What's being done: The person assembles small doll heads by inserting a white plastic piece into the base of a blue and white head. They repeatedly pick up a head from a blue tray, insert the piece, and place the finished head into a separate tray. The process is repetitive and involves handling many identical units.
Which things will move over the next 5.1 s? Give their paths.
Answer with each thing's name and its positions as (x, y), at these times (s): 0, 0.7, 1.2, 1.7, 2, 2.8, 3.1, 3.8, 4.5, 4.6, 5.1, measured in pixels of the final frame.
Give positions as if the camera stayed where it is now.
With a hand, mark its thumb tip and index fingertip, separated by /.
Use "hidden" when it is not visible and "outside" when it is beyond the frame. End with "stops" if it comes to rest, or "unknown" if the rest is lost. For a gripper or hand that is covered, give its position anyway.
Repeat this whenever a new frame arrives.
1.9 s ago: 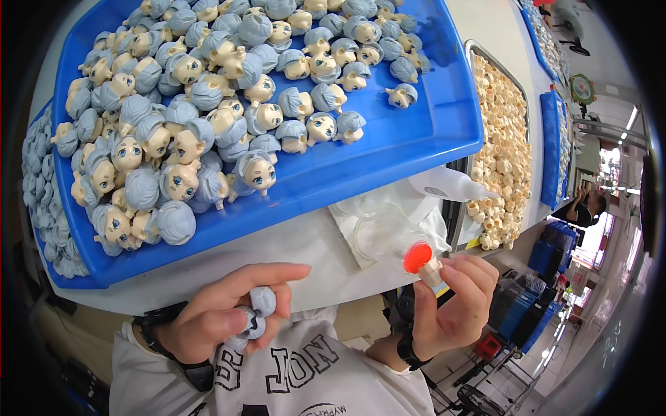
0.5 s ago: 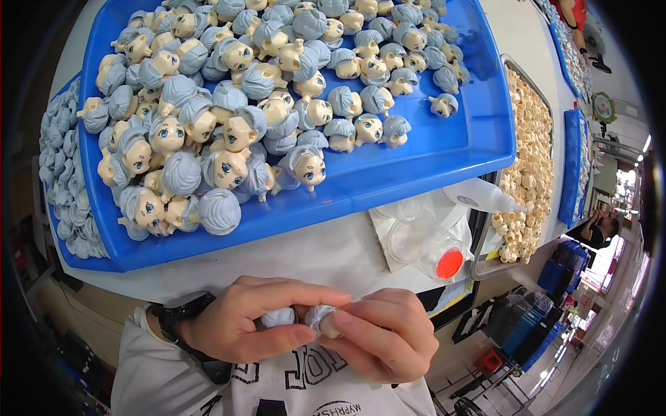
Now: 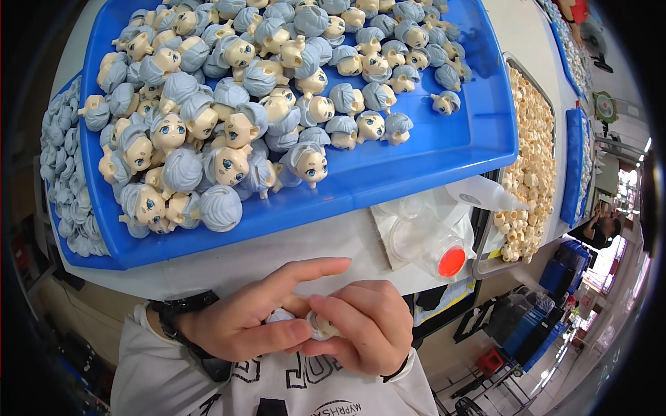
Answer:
cream doll face piece: (325, 327) (298, 357) hidden hidden hidden hidden hidden hidden hidden hidden hidden
cream doll face piece: hidden hidden hidden hidden (508, 294) (353, 341) (359, 336) (328, 317) (338, 352) (364, 345) (472, 297)
light blue doll hair piece: (313, 322) (289, 348) hidden hidden hidden hidden hidden hidden hidden hidden hidden
light blue doll hair piece: hidden hidden (269, 328) (279, 311) (303, 309) (311, 319) (316, 303) (315, 309) (298, 292) (293, 281) (302, 298)
light blue doll hair piece: (279, 317) hidden hidden hidden (266, 322) (278, 311) hidden hidden (270, 320) (277, 318) (279, 305)
left hand: (315, 330)/(332, 258) (285, 370)/(292, 337) (257, 355)/(306, 292) (307, 352)/(331, 319) (321, 344)/(341, 308) (324, 351)/(332, 305) (305, 301)/(326, 296) (304, 311)/(314, 287) (284, 288)/(315, 281) (270, 260)/(312, 266) (282, 286)/(312, 277)
right hand: (301, 335)/(320, 301) (292, 373)/(315, 328) (504, 269)/(519, 258) (514, 261)/(526, 246) (509, 296)/(518, 283) (329, 350)/(355, 321) (330, 346)/(368, 325) (313, 324)/(340, 313) (328, 350)/(341, 341) (313, 369)/(317, 358) (461, 305)/(489, 287)

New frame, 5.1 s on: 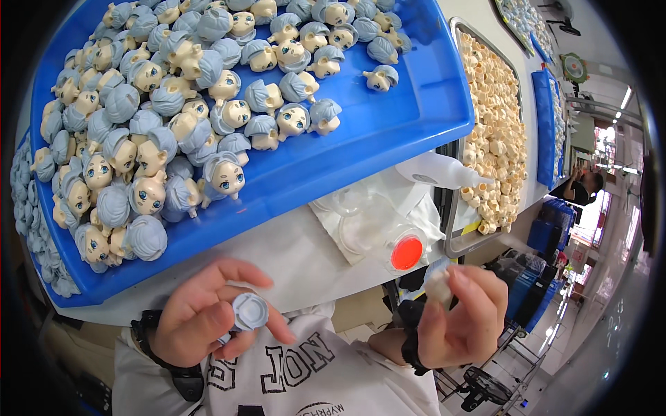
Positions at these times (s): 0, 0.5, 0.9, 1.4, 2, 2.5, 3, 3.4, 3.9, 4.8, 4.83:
cream doll face piece: (439, 288) (418, 264) (419, 263) (420, 263) (308, 342) (292, 341) (302, 346) (272, 359) (253, 363) (120, 236) (120, 236)
light blue doll hair piece: (250, 311) (260, 326) (266, 317) (271, 324) (281, 329) (278, 336) (287, 345) (274, 346) (260, 351) (104, 239) (104, 239)
light blue doll hair piece: hidden hidden (235, 305) (235, 302) (236, 308) (233, 313) (245, 330) (219, 335) (202, 336) (232, 319) (236, 317)
light blue doll hair piece: (231, 320) (229, 307) (216, 319) (219, 322) (221, 325) (220, 328) (227, 336) hidden hidden (220, 330) (220, 330)
left hand: (222, 305)/(262, 286) (230, 314)/(269, 313) (253, 336)/(274, 301) (265, 348)/(262, 301) (276, 359)/(278, 312) (279, 364)/(272, 310) (283, 367)/(293, 318) (246, 375)/(285, 329) (202, 374)/(257, 332) (242, 353)/(270, 323) (246, 353)/(275, 320)
right hand: (429, 296)/(455, 277) (417, 278)/(434, 248) (415, 278)/(431, 247) (413, 278)/(434, 254) (308, 339)/(316, 334) (288, 351)/(293, 331) (275, 352)/(288, 329) (272, 379)/(309, 322) (285, 353)/(290, 325) (477, 230)/(486, 224) (479, 231)/(487, 225)

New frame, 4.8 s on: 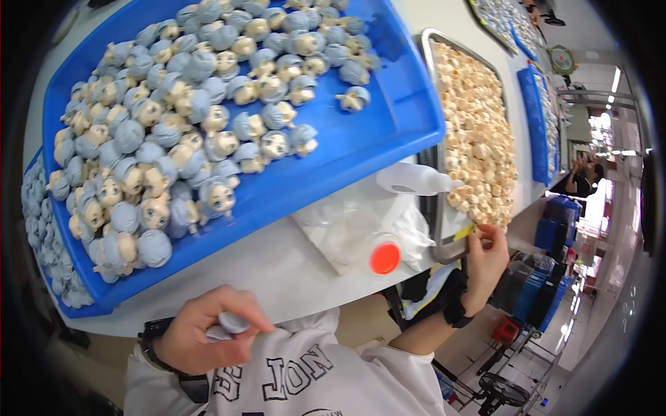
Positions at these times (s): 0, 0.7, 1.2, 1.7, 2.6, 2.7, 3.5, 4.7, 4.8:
cream doll face piece: hidden (331, 376) (295, 338) (300, 328) (405, 272) (405, 271) (404, 271) (281, 339) (279, 339)
light blue doll hair piece: (233, 321) (269, 346) (264, 350) (274, 366) (262, 353) (263, 356) (261, 340) (268, 333) (267, 335)
light blue doll hair piece: (219, 333) (224, 347) (221, 347) (229, 355) (222, 344) (221, 344) (220, 335) (217, 327) (217, 326)
left hand: (241, 353)/(269, 326) (266, 374)/(286, 331) (260, 371)/(282, 320) (267, 384)/(294, 309) (258, 369)/(278, 336) (256, 369)/(279, 339) (245, 341)/(283, 322) (260, 347)/(270, 303) (258, 335)/(264, 284)
right hand: (474, 236)/(482, 229) (325, 389)/(331, 360) (278, 347)/(295, 318) (280, 343)/(305, 319) (389, 286)/(418, 261) (389, 286)/(418, 260) (389, 282)/(415, 262) (274, 352)/(277, 321) (267, 348)/(272, 311)

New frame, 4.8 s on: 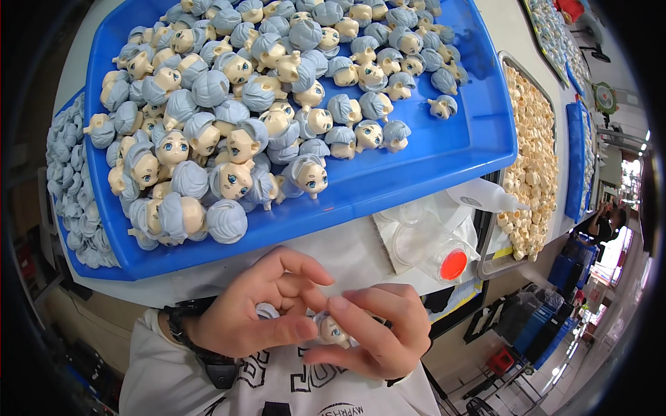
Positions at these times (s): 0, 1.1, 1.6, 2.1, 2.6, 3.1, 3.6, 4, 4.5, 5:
cream doll face piece: hidden hidden (518, 247) (317, 384) (404, 350) (470, 308) (457, 275) (461, 278) (360, 356) (346, 339)
light blue doll hair piece: (267, 311) hidden (294, 321) (299, 354) (306, 356) (311, 352) (316, 349) (319, 331) (331, 330) (329, 333)
left hand: (315, 326)/(324, 272) (205, 323)/(278, 246) (318, 347)/(334, 327) (318, 399)/(325, 372) (323, 397)/(329, 373) (316, 354)/(349, 330) (314, 375)/(324, 349) (312, 356)/(332, 317) (313, 354)/(328, 314) (317, 354)/(337, 313)
right hand: (314, 338)/(336, 302) (512, 289)/(524, 270) (513, 251)/(521, 242) (315, 391)/(327, 374) (330, 400)/(328, 387) (449, 317)/(484, 302) (443, 288)/(471, 261) (445, 290)/(477, 273) (355, 357)/(380, 356) (343, 346)/(358, 332)

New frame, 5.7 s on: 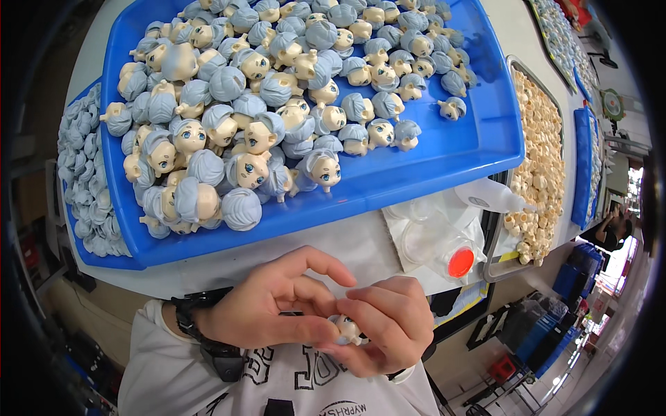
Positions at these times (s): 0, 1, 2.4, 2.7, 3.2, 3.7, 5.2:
handful of light blue hair pieces: hidden hidden (95, 237) (95, 243) (96, 244) (80, 234) (278, 297)
left hand: (329, 329)/(344, 276) outside/(212, 331) (104, 234)/(87, 221) (100, 236)/(87, 226) (104, 231)/(92, 232) (87, 212)/(77, 221) (278, 289)/(284, 279)
right hand: (319, 335)/(343, 303) (347, 366)/(358, 297) (347, 337)/(344, 321) unknown

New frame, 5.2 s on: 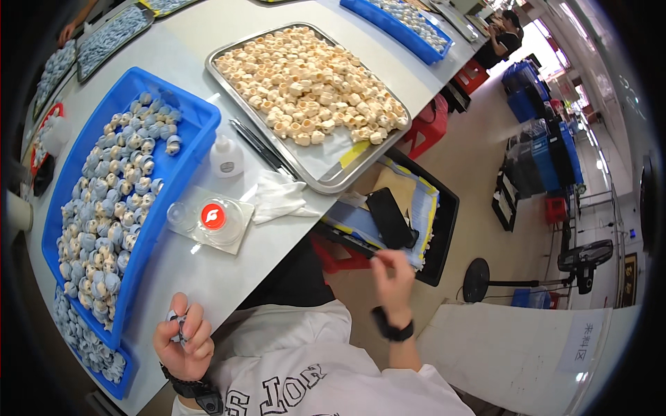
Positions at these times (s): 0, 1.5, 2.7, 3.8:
handful of light blue hair pieces: (179, 327) (186, 309) (184, 317) (197, 323)
tan sheet: (393, 188) (394, 176) (432, 165) (380, 186)
left hand: (170, 320)/(175, 314) (177, 302)/(181, 290) (180, 312)/(182, 302) (186, 315)/(197, 304)
right hand: (371, 267)/(375, 264) (399, 188)/(401, 190) (448, 203)/(446, 197) (372, 193)/(387, 181)

